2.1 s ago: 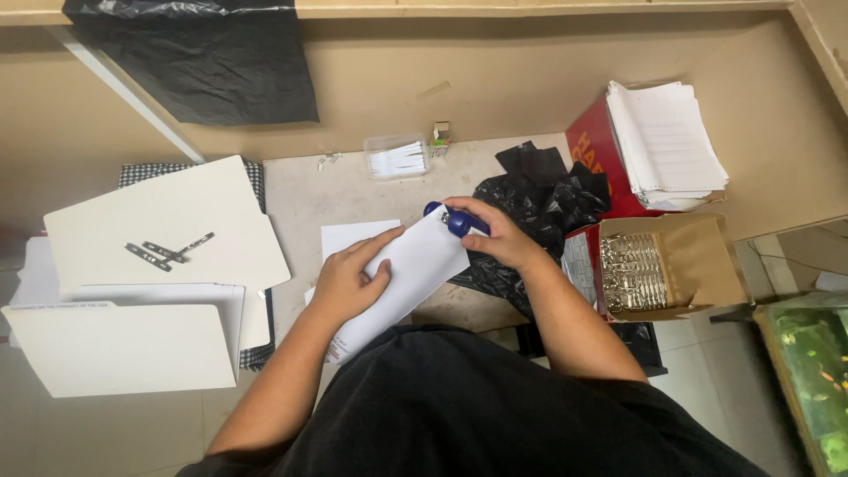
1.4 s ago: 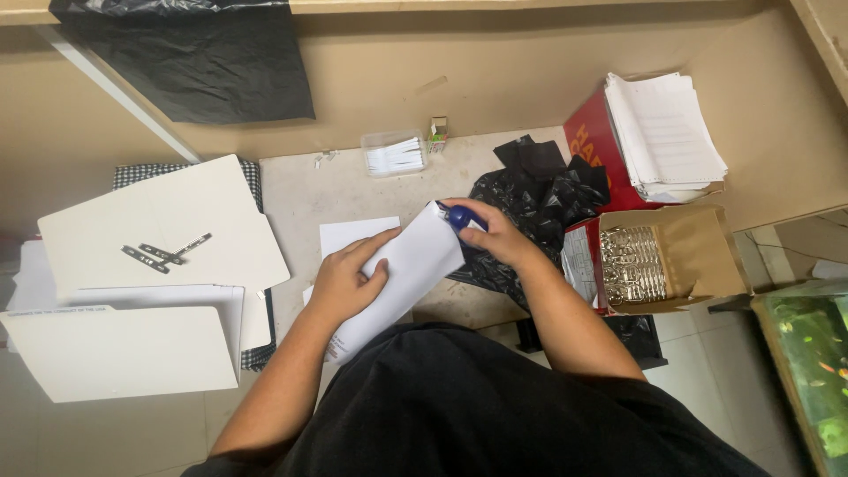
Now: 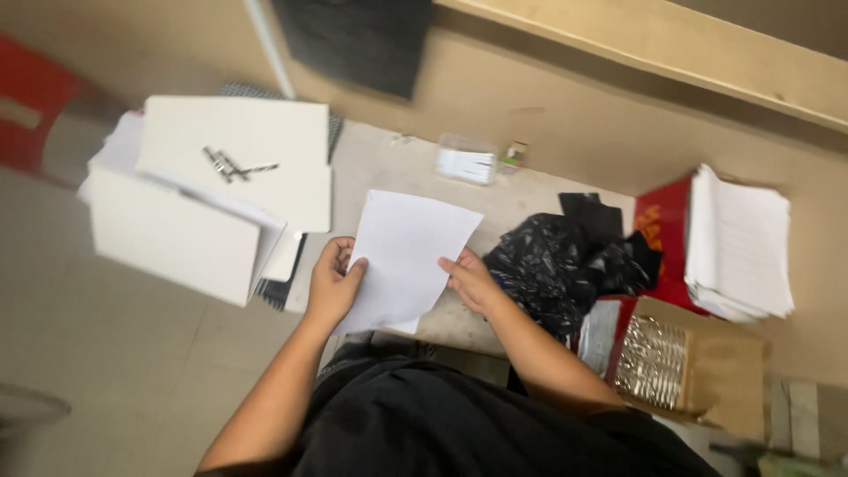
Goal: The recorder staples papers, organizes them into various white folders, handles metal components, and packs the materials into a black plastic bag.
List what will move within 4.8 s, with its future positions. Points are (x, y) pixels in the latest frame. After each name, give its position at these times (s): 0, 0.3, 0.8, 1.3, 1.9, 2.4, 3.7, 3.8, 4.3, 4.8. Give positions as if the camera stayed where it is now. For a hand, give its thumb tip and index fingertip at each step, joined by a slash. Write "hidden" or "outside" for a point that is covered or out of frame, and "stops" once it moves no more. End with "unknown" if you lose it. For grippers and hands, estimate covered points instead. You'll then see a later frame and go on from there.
white paper set with letterhead: (405, 261) (321, 276) (212, 267) (184, 326) (199, 246) (200, 256) hidden hidden hidden hidden
plain white paper set: (401, 326) (401, 326) (401, 326) (401, 326) (401, 326) (401, 326) (341, 247) (349, 246) (380, 258) (395, 270)
white folder with labeled tab: (175, 236) (175, 236) (175, 236) (175, 236) (161, 302) (147, 303) (171, 229) (162, 228) stops
left hand: (364, 260)/(360, 246) (277, 296)/(282, 278) (146, 314)/(153, 295) (86, 305)/(91, 296) (102, 321)/(88, 304) (129, 319)/(103, 303) (242, 274)/(233, 252) (253, 284)/(249, 260) (298, 308)/(302, 291) (351, 320)/(354, 307)
right hand: (439, 258)/(433, 250) (354, 258)/(346, 247) (231, 236)/(232, 220) (190, 322)/(192, 310) (215, 218)/(209, 199) (214, 226)/(206, 211) (367, 291)/(381, 276) (379, 304)/(392, 293) (405, 314)/(437, 317) (425, 321)/(430, 312)

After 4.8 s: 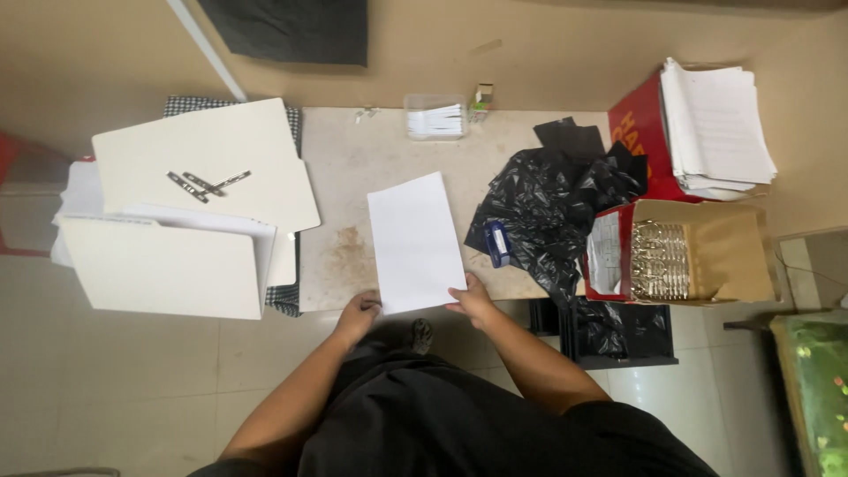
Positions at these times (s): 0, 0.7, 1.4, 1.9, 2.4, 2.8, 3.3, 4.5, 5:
plain white paper set: (416, 242) (409, 209) (478, 164) (542, 87) (580, 69) (554, 122) (535, 147) (538, 167) (543, 153)
blue stapler: (497, 242) (497, 242) (499, 241) (500, 240) (538, 180) (505, 163) (499, 168) (499, 187) (509, 192)
left hand: (378, 306)/(377, 294) (376, 214)/(378, 206) (407, 216)/(409, 203) (406, 205)/(399, 179) (417, 209)/(416, 162) (434, 217)/(441, 167) (434, 223)/(444, 171) (439, 231)/(455, 180) (432, 228)/(447, 183)
right hand: (449, 288)/(451, 278) (444, 286)/(442, 272) (476, 218)/(471, 206) (491, 257)/(506, 242) (535, 193)/(540, 173) (513, 161)/(508, 148) (497, 185)/(489, 163) (495, 202)/(491, 171) (513, 183)/(501, 170)

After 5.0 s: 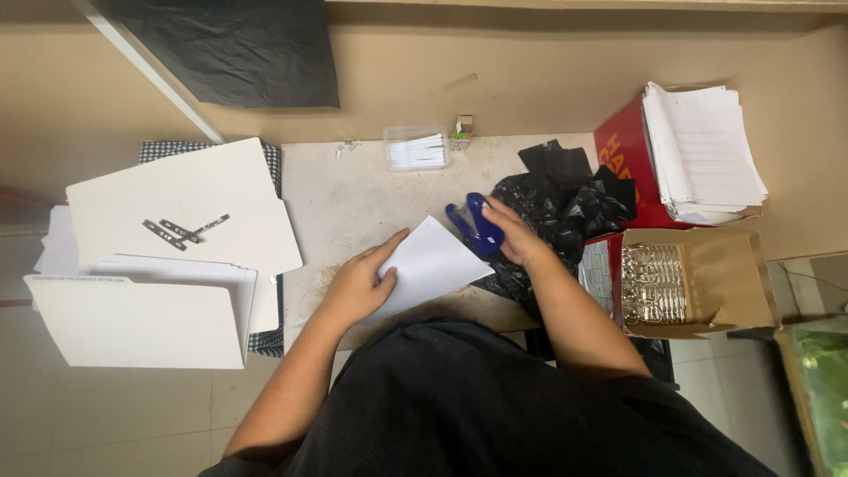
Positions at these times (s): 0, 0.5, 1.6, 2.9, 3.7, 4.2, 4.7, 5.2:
plain white paper set: (424, 269) (432, 260) (273, 347) (154, 406) (168, 313) (173, 317) (142, 276) hidden
blue stapler: (477, 225) (500, 262) (474, 264) stops
white folder with labeled tab: (139, 321) (139, 321) (139, 321) (100, 383) (134, 382) (129, 379) (177, 324) (107, 334)
left hand: (393, 273)/(405, 227) (400, 273)/(412, 228) (252, 387)/(222, 366) (122, 422)/(117, 415) (124, 413)/(113, 400) (119, 400)/(102, 387) (181, 351)/(192, 353) (147, 360)/(138, 364)
right hand: (482, 215)/(471, 200) (485, 271)/(508, 260) (298, 321)/(293, 306) (189, 371)/(169, 369) (175, 289)/(176, 245) (186, 294)/(185, 254) (178, 290)/(185, 268) (93, 330)/(82, 307)

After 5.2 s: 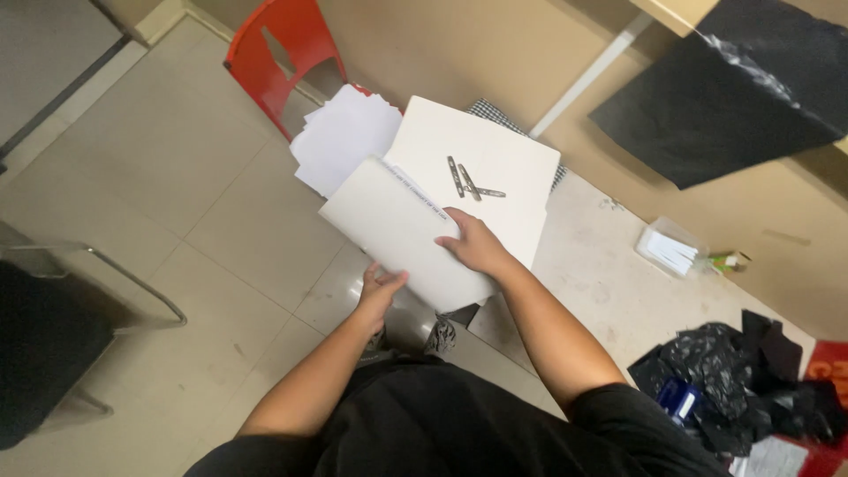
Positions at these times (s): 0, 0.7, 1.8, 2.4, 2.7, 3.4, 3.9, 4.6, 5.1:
white folder with labeled tab: (404, 236) (446, 245) (433, 226) (419, 228) (416, 225) (422, 231) (422, 231) (411, 236) (474, 242)
left hand: (406, 274)/(377, 264) (413, 237)/(432, 224) (379, 229)/(314, 214) (394, 257)/(391, 253) (394, 249)/(385, 251) (399, 286)/(387, 282) (417, 285)/(408, 283) (406, 272)/(398, 257) (451, 283)/(454, 268)
right hand: (436, 241)/(432, 215) (465, 244)/(454, 230) (472, 245)/(468, 222) (451, 228)/(454, 193) (453, 257)/(448, 228) (472, 194)/(476, 187) (470, 189)/(477, 193) (449, 247)/(461, 201) (516, 277)/(517, 244)

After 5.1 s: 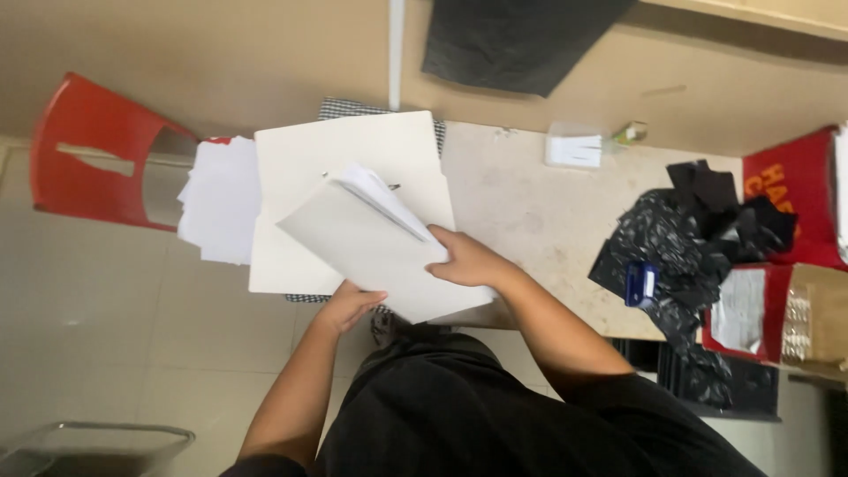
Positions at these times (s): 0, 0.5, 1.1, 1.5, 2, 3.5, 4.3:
white folder with labeled tab: (382, 249) (526, 243) (545, 250) (529, 237) (493, 218) (485, 207) (479, 190)
left hand: (385, 294)/(386, 274) (524, 273)/(518, 260) (548, 273)/(534, 257) (506, 265)/(489, 249) (497, 277)/(491, 255) (440, 284)/(440, 270) (350, 265)/(349, 251)
right hand: (426, 269)/(416, 235) (559, 256)/(563, 235) (575, 258)/(572, 237) (566, 234)/(561, 227) (522, 220)/(532, 211) (521, 200)/(550, 181) (357, 191)/(357, 183)

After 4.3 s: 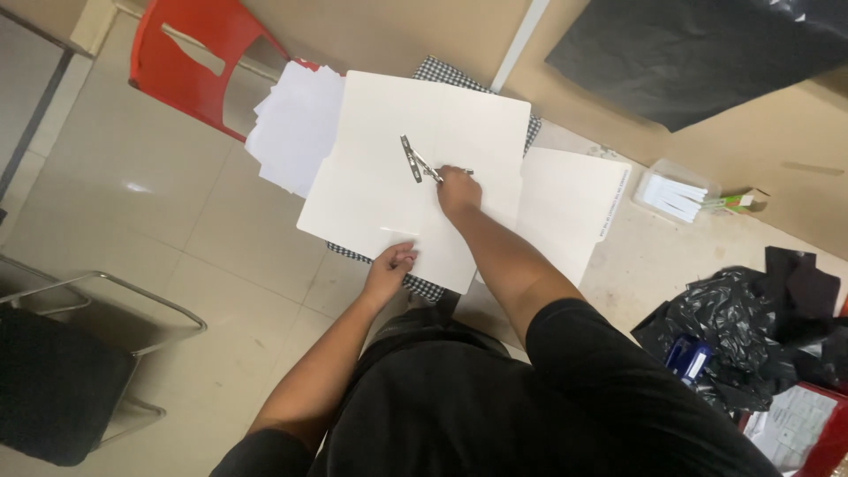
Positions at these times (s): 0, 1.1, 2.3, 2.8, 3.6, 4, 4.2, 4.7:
metal fastener strip: (428, 168) (639, 390) outside hidden hidden hidden hidden hidden
left hand: (410, 260)/(412, 245) (640, 382)/(641, 380) outside outside outside outside stops
right hand: (439, 186)/(441, 177) (663, 422)/(656, 413) outside outside outside outside outside outside

